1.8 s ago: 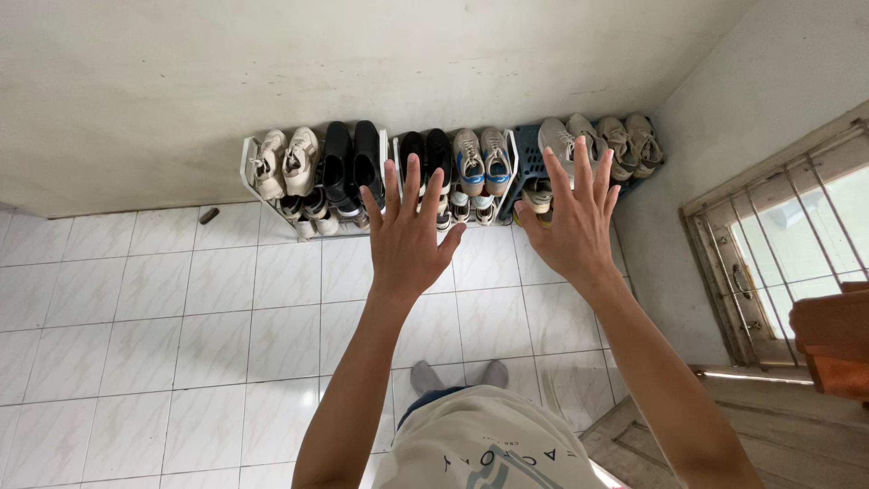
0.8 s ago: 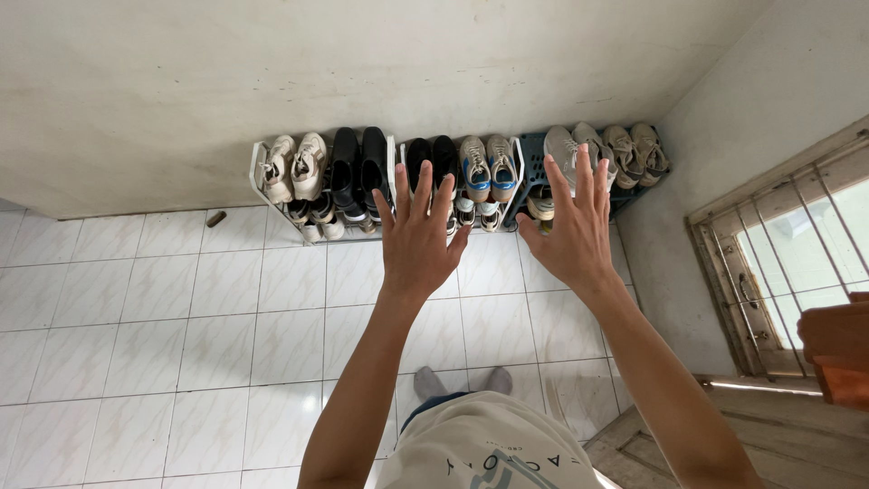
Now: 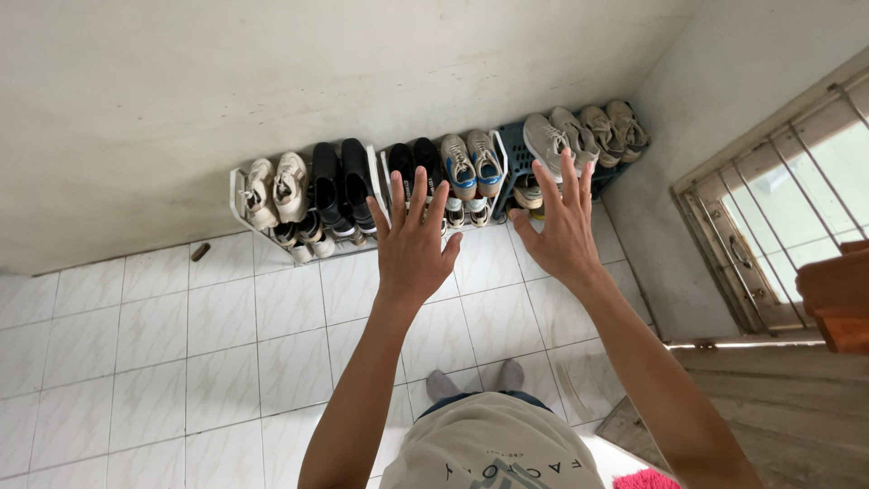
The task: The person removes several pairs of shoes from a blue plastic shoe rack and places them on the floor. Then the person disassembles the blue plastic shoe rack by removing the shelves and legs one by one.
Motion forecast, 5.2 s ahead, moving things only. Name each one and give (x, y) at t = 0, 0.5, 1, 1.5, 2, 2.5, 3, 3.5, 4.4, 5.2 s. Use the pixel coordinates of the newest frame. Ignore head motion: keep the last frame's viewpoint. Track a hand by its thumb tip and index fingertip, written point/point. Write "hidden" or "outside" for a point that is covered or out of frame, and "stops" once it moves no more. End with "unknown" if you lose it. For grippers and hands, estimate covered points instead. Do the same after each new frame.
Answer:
light grey knit sneaker: (546, 144) (546, 144) (546, 144) (546, 144) (546, 144) (546, 144) (560, 172) (598, 202) (636, 322) (650, 337)
light grey knit sneaker: (574, 136) (574, 136) (574, 136) (574, 136) (574, 136) (574, 136) (583, 178) (622, 220) (653, 340) (666, 358)
left hand: (458, 235)/(443, 184) (512, 249)/(508, 206) (603, 226)/(601, 184) (601, 200)/(594, 166) (576, 197)/(571, 169) (570, 203)/(565, 175) (572, 202)/(563, 188) (584, 242)/(585, 232) (604, 332)/(614, 331) (622, 346)/(634, 342)
right hand: (513, 216)/(536, 165) (567, 242)/(592, 196) (641, 221)/(658, 179) (631, 195)/(639, 165) (591, 191)/(599, 169) (580, 196)/(596, 176) (582, 197)/(592, 190) (603, 245)/(612, 247) (625, 349)/(632, 352) (632, 361)/(652, 364)

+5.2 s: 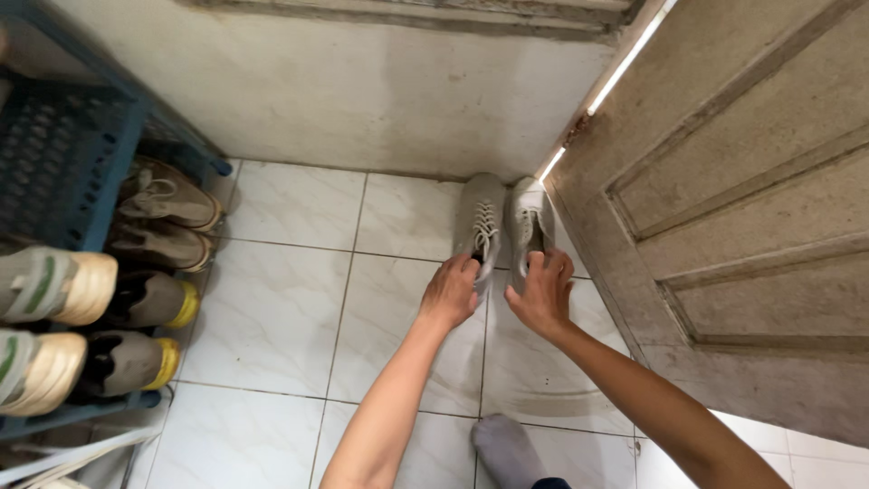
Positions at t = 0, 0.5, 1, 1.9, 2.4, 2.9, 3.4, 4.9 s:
light grey knit sneaker: (479, 228) (478, 256) stops
light grey knit sneaker: (530, 227) (527, 262) stops
olive green sneaker: (30, 371) (30, 371) (30, 371) outside (161, 300) (356, 254) (372, 237) (363, 267)
olive green sneaker: (52, 285) (52, 285) (52, 285) (13, 314) (252, 264) (421, 244) (418, 238) (401, 276)
left hand: (474, 295)/(475, 269) (311, 311)/(304, 282) (70, 388)/outside (53, 416)/(2, 407) (192, 396)/(161, 376) (332, 319)/(346, 297) (350, 292)/(364, 269) (189, 380)/(161, 358)
right hand: (510, 290)/(531, 260) (345, 296)/(332, 249) (92, 358)/(20, 316) (72, 337)/(44, 334) (288, 321)/(283, 313) (416, 291)/(424, 282) (414, 292)/(413, 282) (213, 367)/(183, 342)

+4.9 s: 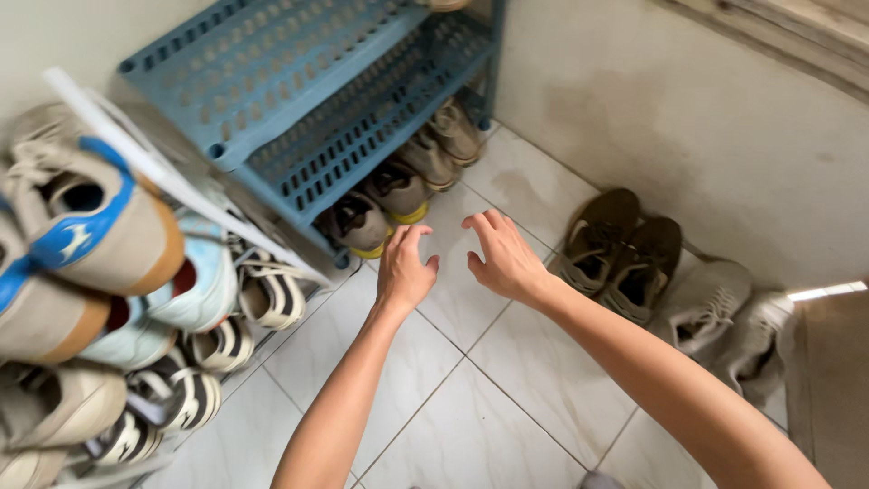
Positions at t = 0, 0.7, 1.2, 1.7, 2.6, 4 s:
grey shoe with yellow heel: (358, 223) (358, 223) (368, 236) (407, 224) (614, 218) (638, 233)
grey shoe with yellow heel: (396, 192) (396, 192) (411, 209) (468, 217) (693, 243) (707, 268)
left hand: (436, 259)/(428, 230) (392, 263)/(356, 225) (385, 269)/(375, 253) (425, 296)/(418, 271) (586, 268)/(602, 237) (483, 192)/(476, 158)
right hand: (472, 259)/(466, 226) (418, 228)/(396, 192) (429, 239)/(422, 210) (498, 283)/(496, 246) (667, 271)/(704, 253) (528, 185)/(538, 156)

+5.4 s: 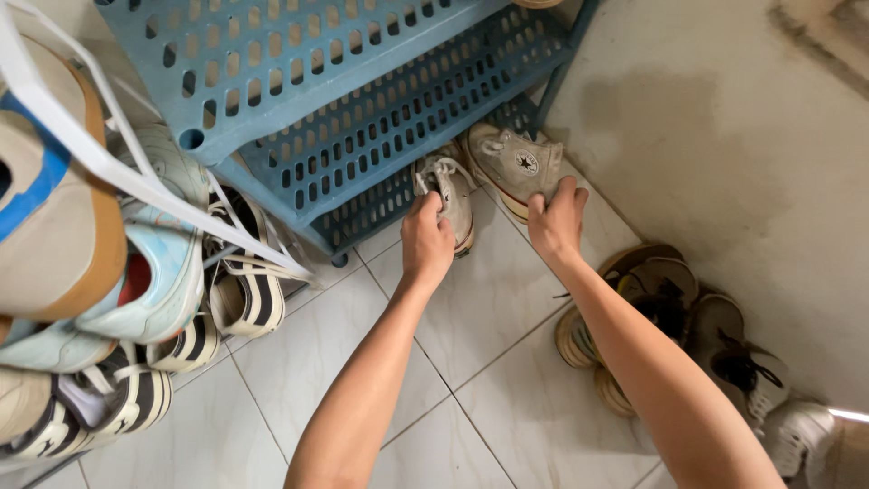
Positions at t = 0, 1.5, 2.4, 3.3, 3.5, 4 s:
beige canvas high-top sneaker: (447, 198) outside (751, 417) stops
beige canvas high-top sneaker: (516, 166) outside (806, 447) stops
left hand: (441, 217)/(439, 210) outside (793, 382)/(801, 354) (629, 138)/(629, 111) outside outside
right hand: (538, 198)/(557, 189) outside (824, 399)/(868, 372) (660, 145)/(680, 82) (628, 16)/outside outside

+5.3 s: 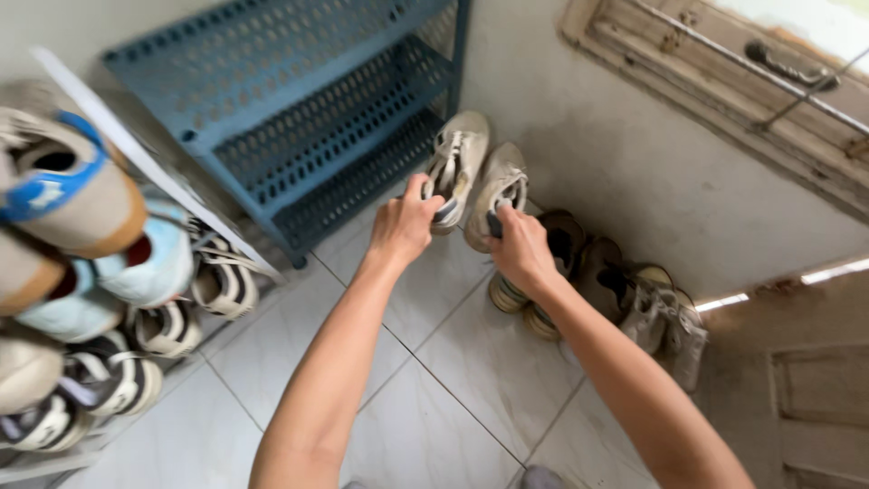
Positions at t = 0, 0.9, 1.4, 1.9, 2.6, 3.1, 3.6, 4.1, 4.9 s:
beige sneaker with dark stripes: (455, 166) (479, 217) stops
beige sneaker with dark stripes: (497, 194) (514, 229) stops
blue plastic shoe rack: (299, 109) (299, 109) (299, 109) (299, 109) (299, 109) (299, 109) (347, 101) (359, 116) (374, 126)
left hand: (422, 220)/(439, 207) (452, 256)/(464, 243) (457, 263)/(469, 245) (454, 240)/(458, 217) (297, 223)/(239, 208) (271, 216)/(239, 196) (300, 227)/(288, 216) (325, 246)/(315, 224) (361, 250)/(348, 234)
right hand: (491, 243)/(501, 225) (495, 268)/(499, 250) (498, 271)/(502, 248) (460, 245)/(464, 216) (317, 233)/(319, 200) (319, 228)/(320, 193) (342, 210)/(345, 171) (342, 205)/(347, 173) (378, 193)/(384, 211)

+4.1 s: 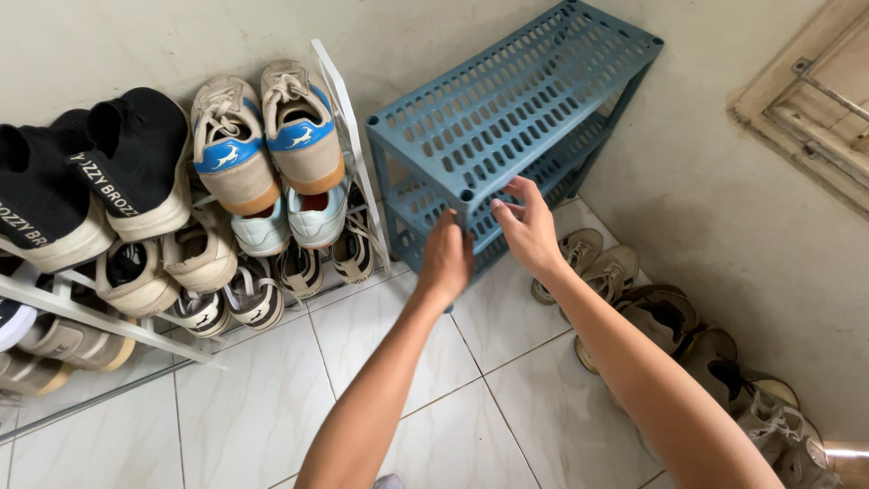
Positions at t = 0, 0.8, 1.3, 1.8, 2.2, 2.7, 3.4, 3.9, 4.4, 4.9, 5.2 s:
blue plastic shoe rack: (513, 136) (529, 148) (531, 150) (522, 184) (511, 189) (477, 233) (345, 369) outside (191, 485) outside outside
left hand: (467, 233)/(467, 212) (511, 242)/(499, 227) (471, 218)/(455, 225) (436, 268)/(428, 282) (424, 287)/(413, 294) (365, 348)/(369, 350) outside outside outside outside outside
right hand: (495, 203)/(505, 178) (533, 200)/(530, 217) (510, 216)/(513, 238) (513, 219)/(544, 222) (511, 240)/(532, 245) (476, 283)/(497, 283) (303, 461)/(331, 467) outside outside/(360, 448) (356, 462)/(378, 456) (367, 453)/(376, 453)

